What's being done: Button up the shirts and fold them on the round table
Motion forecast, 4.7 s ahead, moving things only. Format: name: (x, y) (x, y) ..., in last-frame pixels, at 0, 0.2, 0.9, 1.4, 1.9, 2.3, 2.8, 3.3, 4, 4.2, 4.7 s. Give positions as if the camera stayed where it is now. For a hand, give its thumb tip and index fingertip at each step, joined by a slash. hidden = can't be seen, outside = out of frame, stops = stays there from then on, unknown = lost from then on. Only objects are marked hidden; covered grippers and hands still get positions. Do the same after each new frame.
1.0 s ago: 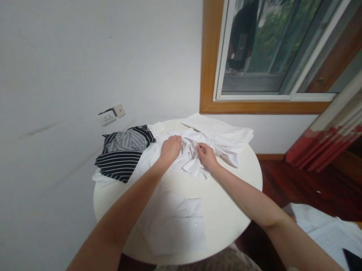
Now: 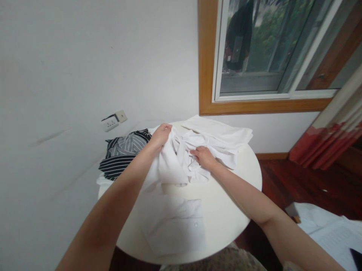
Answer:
white button-up shirt: (181, 160) (182, 162) (187, 168) (188, 172) (189, 173) (189, 174) (188, 173) (185, 172) stops
left hand: (172, 128)/(174, 130) (175, 140)/(173, 142) (189, 164)/(189, 165) (187, 163)/(188, 165) (189, 168)/(190, 167) (189, 170)/(190, 169) (190, 171)/(190, 170) (189, 163)/(186, 164) stops
right hand: (196, 156)/(190, 153) (197, 156)/(192, 154) (195, 154)/(196, 161) (193, 165)/(189, 164) (195, 164)/(191, 164) (194, 164)/(192, 166) (192, 164)/(190, 162) (193, 162)/(189, 161) (193, 163)/(190, 163) (193, 164)/(191, 165) (193, 162)/(194, 169)

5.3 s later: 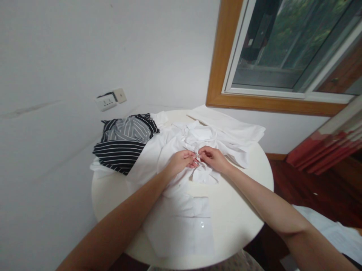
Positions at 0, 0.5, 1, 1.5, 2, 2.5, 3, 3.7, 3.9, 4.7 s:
white button-up shirt: (191, 167) (191, 167) (191, 168) (190, 167) (191, 167) (191, 167) (191, 165) (187, 152) (187, 147) (193, 163)
left hand: (198, 156)/(195, 158) (201, 155)/(197, 158) (200, 155)/(197, 160) (196, 156)/(195, 160) (196, 158)/(196, 160) (195, 157)/(195, 159) (193, 156)/(192, 147) (168, 146)/(169, 144) (167, 141)/(167, 137) (176, 150)/(176, 147)
right hand: (200, 156)/(198, 155) (199, 157)/(197, 156) (197, 159)/(197, 157) (196, 160)/(198, 155) (198, 154)/(201, 160) (199, 153)/(200, 158) (201, 158)/(196, 150) (225, 146)/(222, 144) (230, 136)/(226, 132) (228, 146)/(223, 149)

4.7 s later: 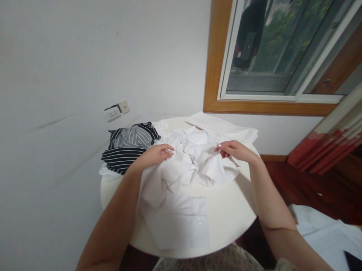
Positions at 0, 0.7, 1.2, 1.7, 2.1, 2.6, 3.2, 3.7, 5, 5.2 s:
white button-up shirt: (189, 164) (190, 165) (192, 160) (201, 196) (197, 186) (194, 182) (194, 156) (195, 165) (193, 168) (193, 168)
left hand: (174, 153)/(175, 151) (172, 184)/(175, 171) (179, 132)/(182, 135) (200, 212)/(187, 214) (170, 142)/(169, 144) (168, 144)/(166, 142) (170, 120)/(165, 115) (189, 146)/(186, 140) (185, 147)/(187, 142) (188, 152)/(189, 145)
right hand: (220, 148)/(217, 151) (228, 175)/(223, 171) (240, 141)/(235, 137) (242, 178)/(234, 177) (213, 141)/(208, 140) (208, 139)/(209, 137) (213, 111)/(211, 105) (192, 144)/(195, 140) (194, 147)/(192, 147) (192, 153)/(191, 147)

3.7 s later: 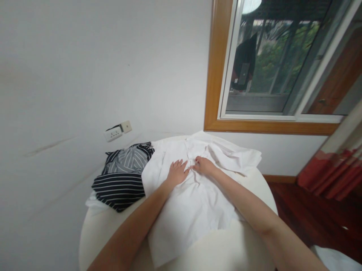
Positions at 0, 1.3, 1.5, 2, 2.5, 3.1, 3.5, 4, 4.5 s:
white button-up shirt: (195, 192) (192, 195) (192, 196) (198, 207) (199, 215) (199, 217) (197, 213) (196, 204) (196, 204)
left hand: (189, 169)/(187, 162) (185, 171)/(187, 164) (188, 176)/(190, 167) (189, 187)/(188, 179) (187, 179)/(184, 169) (183, 170)/(180, 163) (177, 170)/(174, 164) stops
right hand: (192, 167)/(196, 162) (195, 171)/(193, 169) (193, 178)/(191, 170) (195, 184)/(195, 181) (194, 174)/(198, 166) (196, 167)/(199, 161) (204, 165)/(205, 161) stops

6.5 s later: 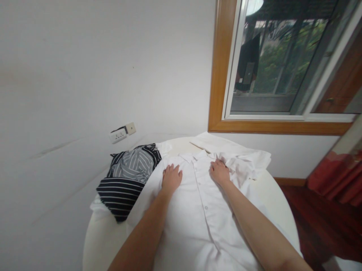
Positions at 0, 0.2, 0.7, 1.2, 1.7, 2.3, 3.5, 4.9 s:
white button-up shirt: (204, 209) (204, 209) (204, 209) (204, 209) (205, 213) (209, 216) (209, 218) (208, 226)
left hand: (180, 171)/(178, 166) (180, 172)/(178, 166) (180, 172)/(178, 166) (180, 171)/(178, 166) (184, 171)/(182, 163) (200, 178)/(200, 170) (201, 178)/(200, 170) (157, 175)/(151, 176)
right hand: (212, 167)/(212, 164) (212, 167)/(212, 164) (212, 167)/(212, 164) (212, 167)/(211, 164) (209, 167)/(210, 165) (240, 157)/(241, 157) (227, 152)/(225, 151) (200, 181)/(201, 172)

